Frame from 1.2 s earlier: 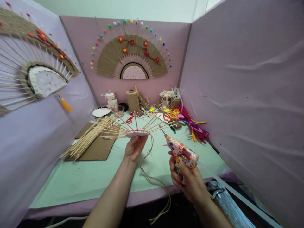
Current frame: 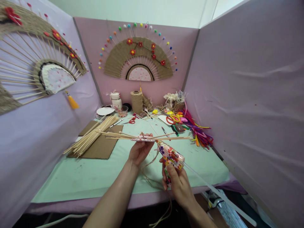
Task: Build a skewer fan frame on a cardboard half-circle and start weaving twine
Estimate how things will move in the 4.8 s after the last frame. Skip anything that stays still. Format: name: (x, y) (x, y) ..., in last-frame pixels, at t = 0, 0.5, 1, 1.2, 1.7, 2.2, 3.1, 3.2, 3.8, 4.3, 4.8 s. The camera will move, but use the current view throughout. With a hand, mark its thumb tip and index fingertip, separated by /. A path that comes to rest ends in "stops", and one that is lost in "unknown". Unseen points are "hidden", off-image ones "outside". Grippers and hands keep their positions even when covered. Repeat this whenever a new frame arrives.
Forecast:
left hand: (146, 142)/(142, 136) (147, 142)/(142, 136) (147, 142)/(143, 136) (147, 142)/(142, 136) (147, 143)/(143, 137) (148, 143)/(144, 137) (150, 144)/(146, 139) stops
right hand: (168, 161)/(159, 161) (168, 161)/(161, 164) (168, 160)/(162, 164) (168, 160)/(162, 164) (167, 160)/(161, 164) (166, 161)/(161, 166) (164, 164)/(159, 169) (164, 165)/(158, 170) (163, 165)/(156, 168) (165, 165)/(159, 165) (164, 165)/(157, 170)

